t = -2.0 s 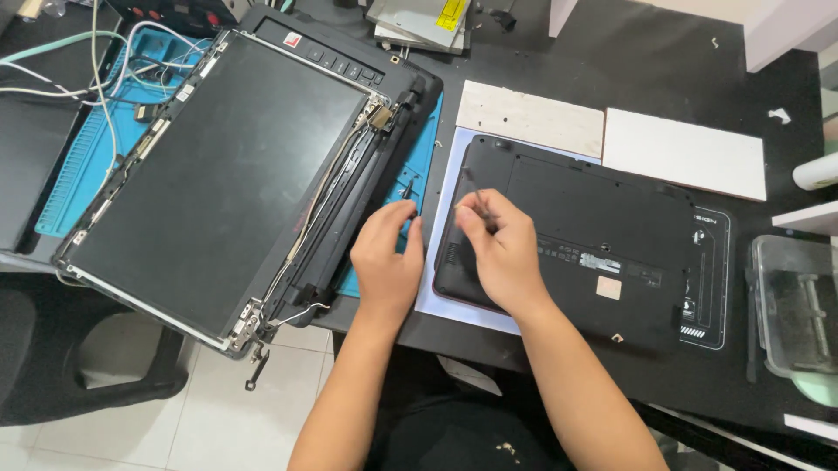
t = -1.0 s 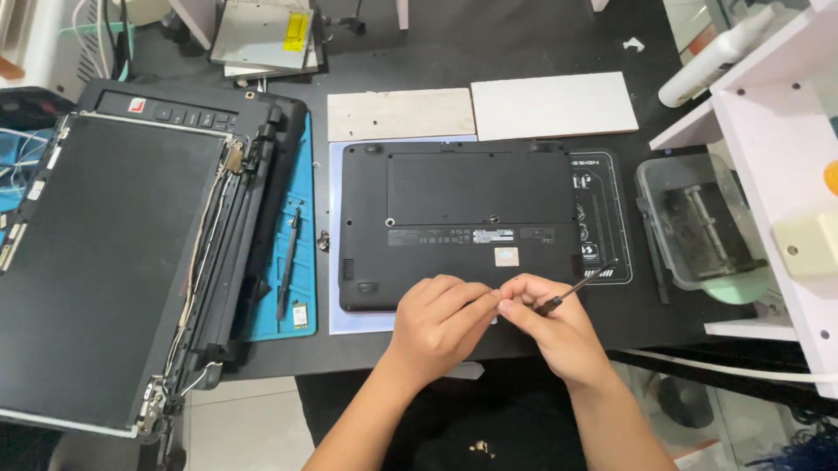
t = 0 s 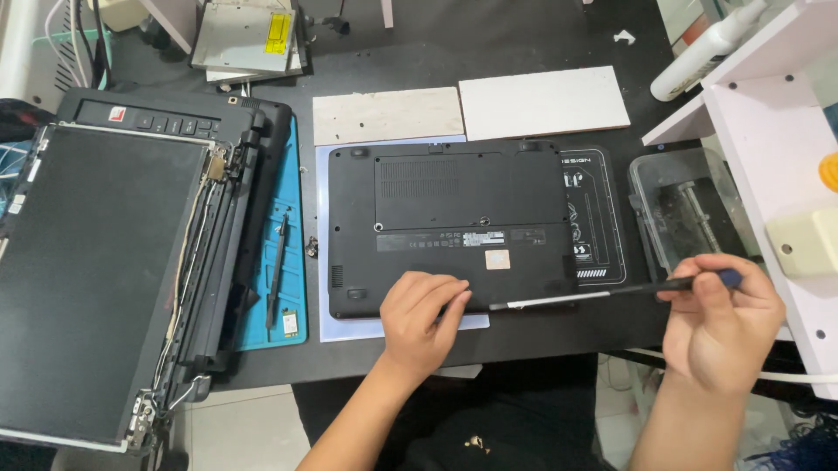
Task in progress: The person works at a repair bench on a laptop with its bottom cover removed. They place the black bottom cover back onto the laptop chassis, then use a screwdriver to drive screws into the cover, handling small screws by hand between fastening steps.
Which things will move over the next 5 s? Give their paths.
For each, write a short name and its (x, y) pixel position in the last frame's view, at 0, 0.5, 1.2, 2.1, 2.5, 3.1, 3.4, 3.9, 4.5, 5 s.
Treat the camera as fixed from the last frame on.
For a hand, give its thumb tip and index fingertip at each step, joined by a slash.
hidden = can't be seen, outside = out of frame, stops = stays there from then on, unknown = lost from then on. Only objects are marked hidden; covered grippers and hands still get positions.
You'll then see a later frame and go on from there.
black screwdriver with blue cap: (631, 289) (615, 277) (606, 272) (602, 264) (578, 174) (546, 175) (522, 182) (534, 182) (528, 185) (523, 176)
tiny black screw: (469, 289) (475, 298) (474, 297) (478, 295) (484, 217) (477, 218) hidden hidden hidden hidden
left hand: (465, 290)/(461, 283) (470, 298)/(464, 292) (469, 300)/(465, 294) (479, 300)/(465, 280) (494, 303)/(473, 255) (491, 294)/(470, 251) (529, 217)/(518, 165) (547, 200)/(547, 167) (539, 194)/(531, 175) (534, 186)/(533, 168)
right hand: (692, 275)/(696, 272) (699, 257)/(698, 255) (688, 251)/(688, 238) (665, 234)/(676, 208) (618, 125)/(646, 96) (561, 136)/(596, 88) (551, 152)/(542, 115) (558, 165)/(559, 135) (544, 167)/(580, 148) (529, 151)/(566, 130)

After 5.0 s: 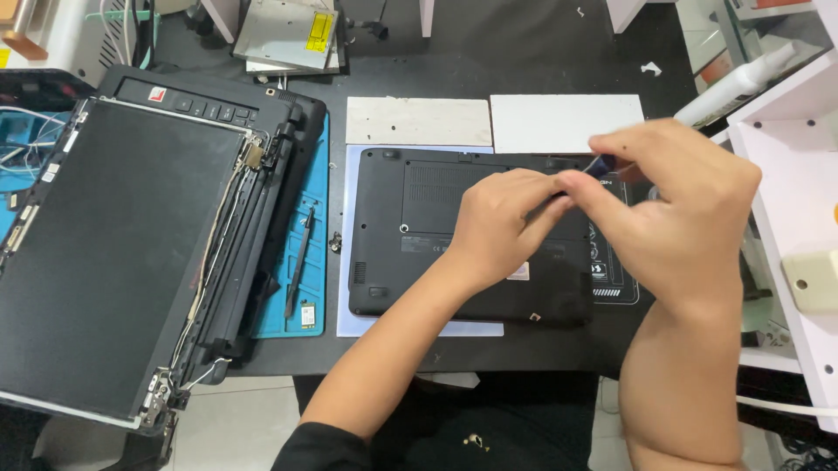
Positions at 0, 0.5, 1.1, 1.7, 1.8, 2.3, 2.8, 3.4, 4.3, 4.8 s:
black screwdriver with blue cap: (560, 191) (548, 192) (563, 196) (566, 205) (581, 200) (584, 200) (610, 193) (587, 195) (589, 197) (599, 198)
left hand: (568, 202)/(568, 184) (558, 198)/(568, 165) (561, 209)/(578, 180) (512, 292)/(497, 243) (512, 294)/(496, 242) stops
right hand: (573, 168)/(613, 151) (562, 167)/(595, 139) (578, 184)/(574, 144) (562, 181)/(590, 161) (578, 172)/(606, 151) (593, 168)/(613, 157) (623, 161)/(650, 155) (600, 164)/(624, 154) (605, 167)/(629, 162) (615, 164)/(644, 156)

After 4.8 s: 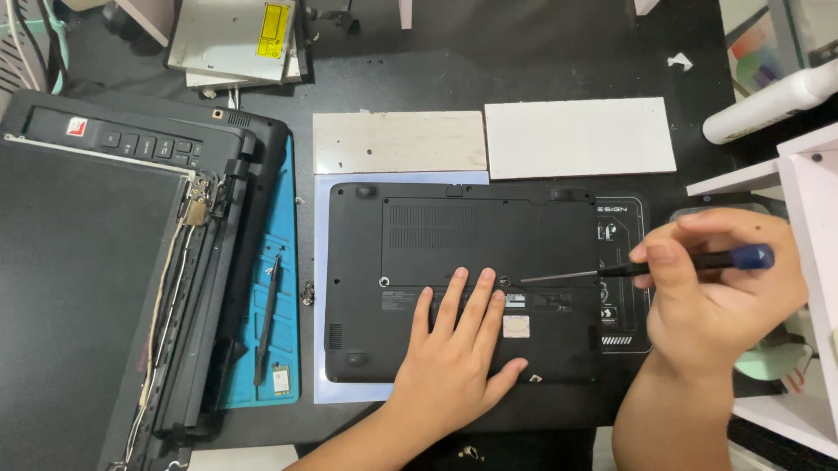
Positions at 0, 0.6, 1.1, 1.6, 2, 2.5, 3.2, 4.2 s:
black screwdriver with blue cap: (628, 271) (575, 276) (582, 292) (563, 276) (566, 283) (567, 278) (569, 287) (567, 275)
left hand: (520, 363)/(494, 295) (520, 365)/(495, 295) (520, 358)/(504, 296) (572, 288)/(578, 261) (586, 303)/(590, 274) (578, 287)/(579, 263) (571, 305)/(572, 278) (555, 312)/(581, 265)
right hand: (654, 230)/(695, 219) (570, 258)/(655, 210) (576, 297)/(610, 288) (589, 299)/(605, 203) (595, 293)/(636, 264) (598, 289)/(631, 249) (571, 301)/(590, 249) (578, 288)/(587, 256)

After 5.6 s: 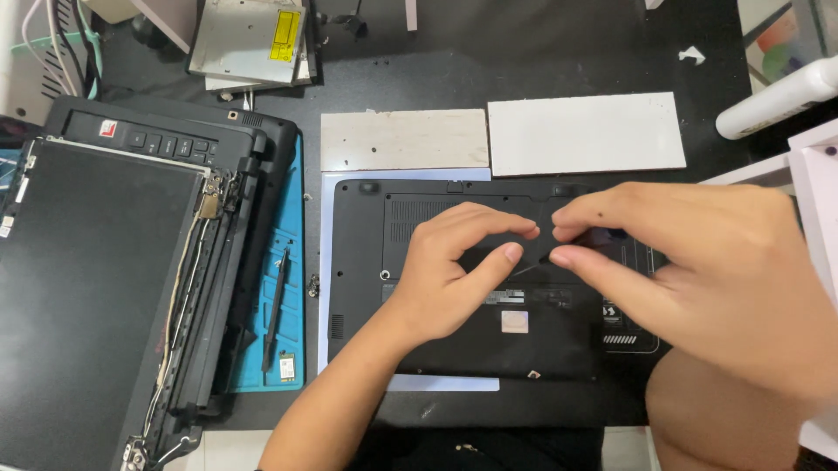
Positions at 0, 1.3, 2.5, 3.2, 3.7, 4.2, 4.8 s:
black screwdriver with blue cap: (553, 255) (669, 225) (630, 367) (613, 400) (609, 396) (530, 393) (301, 245)
tiny black screw: hidden hidden hidden (461, 426) (458, 422) (409, 420) (266, 293)
left hand: (516, 252)/(528, 229) (515, 291)/(541, 243) (466, 403)/(441, 402) (471, 436)/(443, 428) (473, 433)/(446, 424) (479, 416)/(433, 363) (381, 345)/(357, 317)
right hand: (567, 251)/(576, 218) (773, 211)/(796, 162) (705, 374)/(731, 318) (695, 385)/(725, 371) (676, 377)/(694, 350) (572, 366)/(582, 311) (296, 204)/(271, 165)

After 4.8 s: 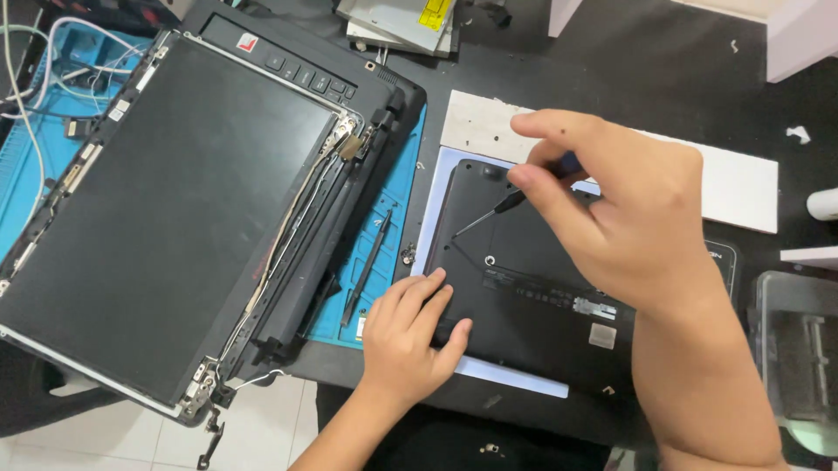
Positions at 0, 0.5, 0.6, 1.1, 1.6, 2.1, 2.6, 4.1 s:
black screwdriver with blue cap: (511, 200) (487, 199) (484, 204) (486, 213) (487, 201) (480, 214) (483, 213) (476, 198)
tiny black screw: (452, 238) (436, 229) (437, 230) hidden hidden hidden hidden hidden
left hand: (462, 323)/(445, 290) (463, 321)/(446, 288) (465, 322)/(446, 288) (473, 278)/(455, 238) (495, 220)/(510, 209) (482, 226)/(494, 206) (488, 223)/(506, 213) (476, 211)/(479, 190)
right hand: (515, 159)/(525, 114) (492, 167)/(493, 132) (486, 177)/(493, 146) (492, 198)/(516, 189) (520, 185)/(511, 151) (486, 217)/(483, 178) (497, 201)/(496, 181) (485, 205)/(457, 133)

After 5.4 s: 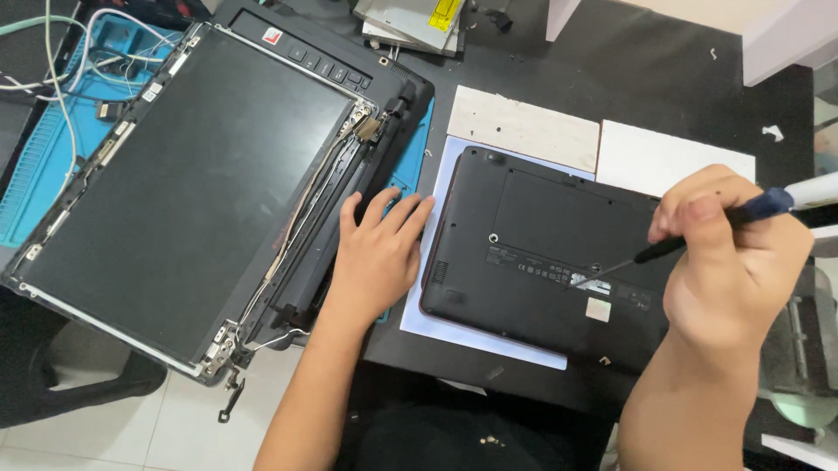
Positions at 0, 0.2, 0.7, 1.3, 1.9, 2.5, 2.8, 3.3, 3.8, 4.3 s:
black screwdriver with blue cap: (665, 247) (651, 243) (467, 236) (458, 245) (500, 232) (500, 261) (504, 269) (691, 324) (673, 324) (670, 327)
tiny black screw: hidden hidden hidden hidden (459, 233) (466, 265) (467, 269) (514, 336) (511, 323) (506, 324)
left hand: (413, 239)/(422, 210) (415, 239)/(420, 216) (424, 237)/(412, 215) (426, 240)/(418, 227) (430, 245)/(421, 228) (463, 272)/(460, 258) (458, 273)/(462, 267) (507, 324)/(503, 316) (506, 325)/(503, 317) (500, 324)/(497, 317)
right hand: (698, 197)/(669, 230) (654, 204)/(635, 237) (450, 245)/(447, 225) (441, 249)/(438, 235) (467, 242)/(467, 230) (475, 266)/(483, 259) (475, 274)/(481, 269) (784, 296)/(798, 278) (766, 301)/(796, 302) (753, 308)/(784, 310)

